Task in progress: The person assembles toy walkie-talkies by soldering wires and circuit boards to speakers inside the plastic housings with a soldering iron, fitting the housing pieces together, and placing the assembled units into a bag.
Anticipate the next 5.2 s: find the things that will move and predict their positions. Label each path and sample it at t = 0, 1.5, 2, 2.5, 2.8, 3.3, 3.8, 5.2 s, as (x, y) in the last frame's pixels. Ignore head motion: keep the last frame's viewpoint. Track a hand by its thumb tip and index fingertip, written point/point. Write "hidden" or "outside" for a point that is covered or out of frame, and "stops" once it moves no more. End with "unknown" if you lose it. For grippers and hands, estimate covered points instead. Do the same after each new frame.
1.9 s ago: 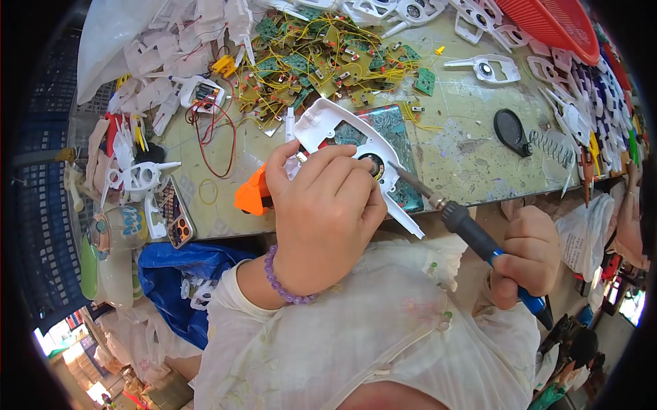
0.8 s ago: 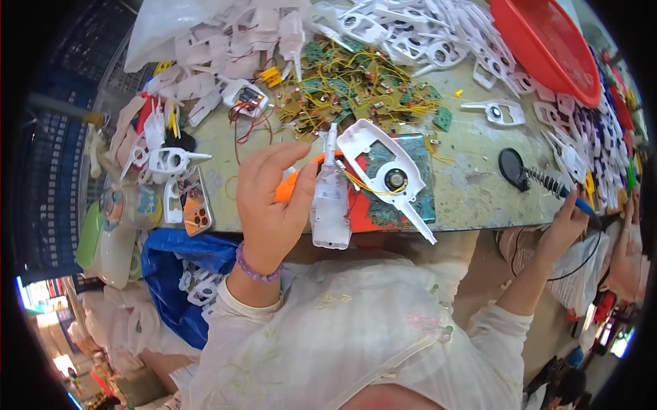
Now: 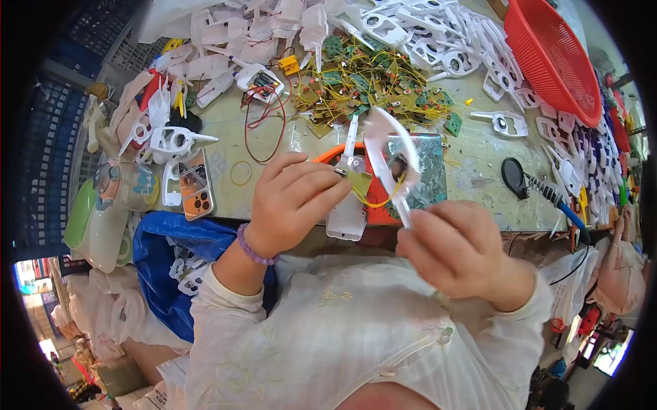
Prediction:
white walkie-talkie front housing with speaker: (394, 164) (341, 202) (240, 255) hidden hidden hidden hidden hidden
white walkie-talkie back housing: (348, 202) (315, 208) (216, 246) hidden hidden hidden hidden hidden
white walkie-talkie back housing: hidden hidden hidden hidden hidden hidden (213, 60) (350, 166)
left hand: (331, 194)/(342, 184) (328, 238)/(332, 215) (246, 279)/(242, 227) (194, 298)/(186, 284) (205, 159)/(206, 143) (227, 32)/(228, 16) (210, 86)/(204, 74) (375, 191)/(381, 164)
right hand: (413, 242)/(410, 233) (320, 149)/(324, 140) (248, 210)/(256, 188) (345, 301)/(340, 289) (377, 280)/(374, 270) (418, 261)/(419, 253) (475, 180)/(476, 174) (457, 143)/(450, 120)

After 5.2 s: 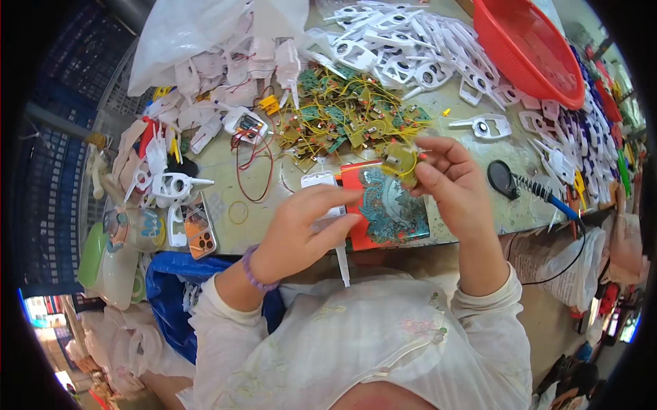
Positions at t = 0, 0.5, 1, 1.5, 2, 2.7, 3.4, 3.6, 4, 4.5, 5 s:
white walkie-talkie back housing: (324, 203) (334, 229) (334, 229) (334, 229) (309, 210) (307, 232) (329, 222) (331, 222) (330, 223) (318, 196) (328, 190)
green circuit board with yellow wires: (401, 164) (357, 172) (381, 162) (384, 188) (374, 187) (376, 188) (376, 188) (376, 188) (374, 189) (377, 191) (380, 188)
left hand: (350, 222)/(352, 197) (337, 194)/(350, 178) (376, 255)/(393, 251) (286, 182)/(286, 164) (288, 201)/(289, 196) (319, 222)/(324, 213) (356, 210)/(356, 199) (358, 214)/(358, 204) (354, 217)/(355, 207) (369, 222)/(371, 211) (372, 216)/(377, 208)
right hand: (421, 166)/(415, 143) (395, 184)/(386, 158) (396, 172)/(396, 147) (394, 192)/(391, 180) (393, 201)/(393, 185) (346, 272)/(332, 259) (378, 214)/(380, 204) (379, 215)/(383, 205) (385, 201)/(384, 187) (398, 199)/(378, 185) (398, 200)/(378, 175)

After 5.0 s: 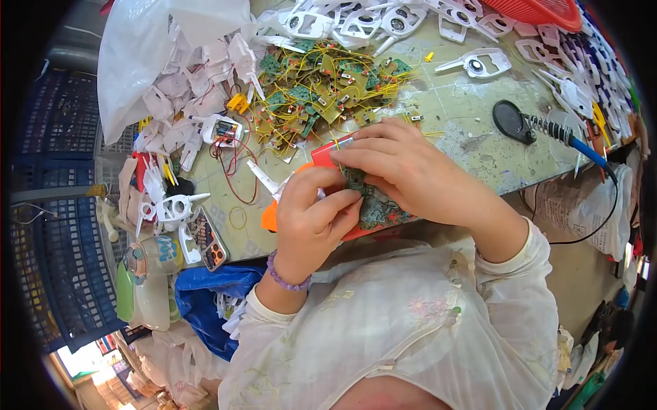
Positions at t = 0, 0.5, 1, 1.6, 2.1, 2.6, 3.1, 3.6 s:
soldering iron with blue and grey handle: (563, 134) (563, 134) (566, 133) (461, 246) (446, 244) (440, 245) (437, 252) (451, 121)
right hand: (379, 177)/(343, 156) (560, 159)/(566, 156) (590, 133)/(588, 129) (516, 290)/(507, 267) (479, 280)/(477, 260) (479, 290)/(472, 260) (459, 293)/(463, 270) (432, 189)/(437, 164)

